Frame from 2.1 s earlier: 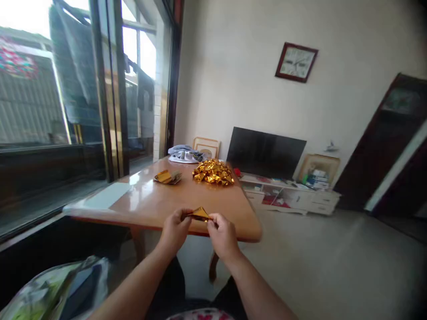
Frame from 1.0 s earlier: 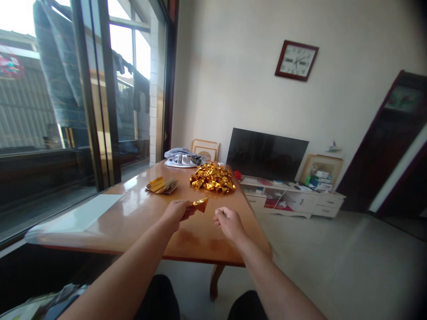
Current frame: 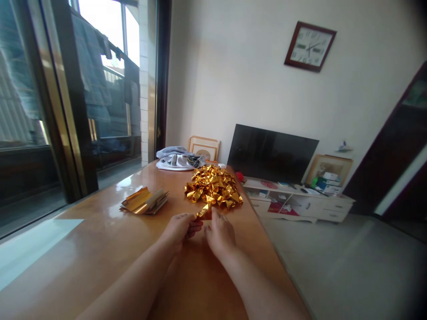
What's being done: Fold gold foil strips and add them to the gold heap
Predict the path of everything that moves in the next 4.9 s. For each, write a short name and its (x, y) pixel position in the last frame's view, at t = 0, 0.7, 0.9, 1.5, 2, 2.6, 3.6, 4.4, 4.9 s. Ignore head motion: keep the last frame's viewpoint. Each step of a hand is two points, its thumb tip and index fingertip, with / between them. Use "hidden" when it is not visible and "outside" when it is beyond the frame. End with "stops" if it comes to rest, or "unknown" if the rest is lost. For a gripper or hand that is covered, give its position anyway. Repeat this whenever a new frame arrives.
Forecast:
left hand: (198, 217)/(199, 219) (207, 221)/(203, 226) (207, 220)/(203, 226) (206, 218)/(204, 225) (203, 216)/(202, 222) (200, 216)/(199, 212) (198, 216)/(203, 211) (198, 216)/(200, 213) (199, 216)/(197, 217)
right hand: (209, 226)/(211, 209) (213, 224)/(214, 222) (213, 224)/(214, 222) (213, 222)/(214, 225) (218, 223)/(216, 214) (217, 216)/(215, 213) (214, 220)/(211, 211) (216, 218)/(214, 219) (216, 216)/(215, 219)

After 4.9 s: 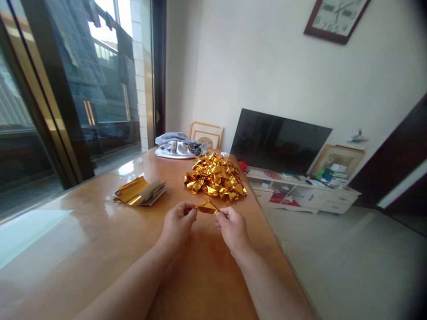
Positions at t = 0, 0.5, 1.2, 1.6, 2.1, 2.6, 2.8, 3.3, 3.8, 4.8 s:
left hand: (198, 210)/(197, 211) (196, 213)/(199, 214) (195, 213)/(196, 215) (195, 216)/(199, 217) (198, 211)/(197, 216) (193, 210)/(191, 217) (194, 210)/(192, 218) (197, 213)/(197, 210) (199, 212)/(203, 205) (197, 213)/(201, 211)

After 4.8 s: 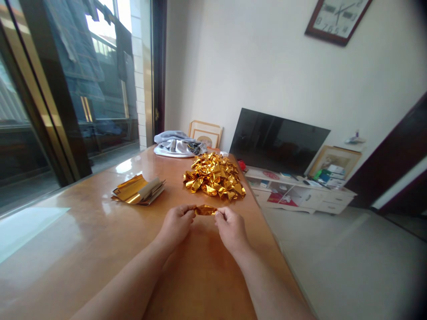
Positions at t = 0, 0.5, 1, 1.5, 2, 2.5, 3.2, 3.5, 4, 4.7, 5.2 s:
folded gold foil piece: (206, 210) (206, 211) (207, 211) (198, 212) (200, 210) (199, 210) (202, 207) (202, 207) (205, 203) (197, 202) (195, 206)
left hand: (196, 212)/(200, 210) (198, 213)/(201, 212) (197, 209)/(200, 204) (194, 202)/(194, 199) (199, 212)/(197, 199) (202, 220)/(199, 199) (202, 218)/(205, 213) (201, 218)/(203, 215) (199, 217)/(201, 214) (183, 191)/(197, 206) (189, 196)/(191, 208)
right hand: (218, 213)/(215, 217) (218, 213)/(216, 221) (220, 214)/(220, 222) (213, 213)/(212, 223) (208, 219)/(208, 218) (208, 221)/(205, 223) (212, 216)/(211, 217) (212, 215)/(211, 215) (216, 210)/(216, 210) (207, 217)/(202, 218) (204, 221)/(198, 220)

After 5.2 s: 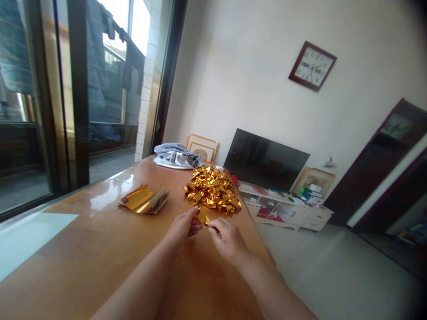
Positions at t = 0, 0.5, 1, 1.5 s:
folded gold foil piece: (204, 217) (214, 203) hidden hidden
left hand: (199, 207)/(199, 218) (188, 203)/(188, 212) (186, 205)/(185, 211) (184, 204)/(184, 210)
right hand: (213, 230)/(207, 230) (216, 209)/(215, 211) (212, 189)/(210, 191) (208, 187)/(207, 186)

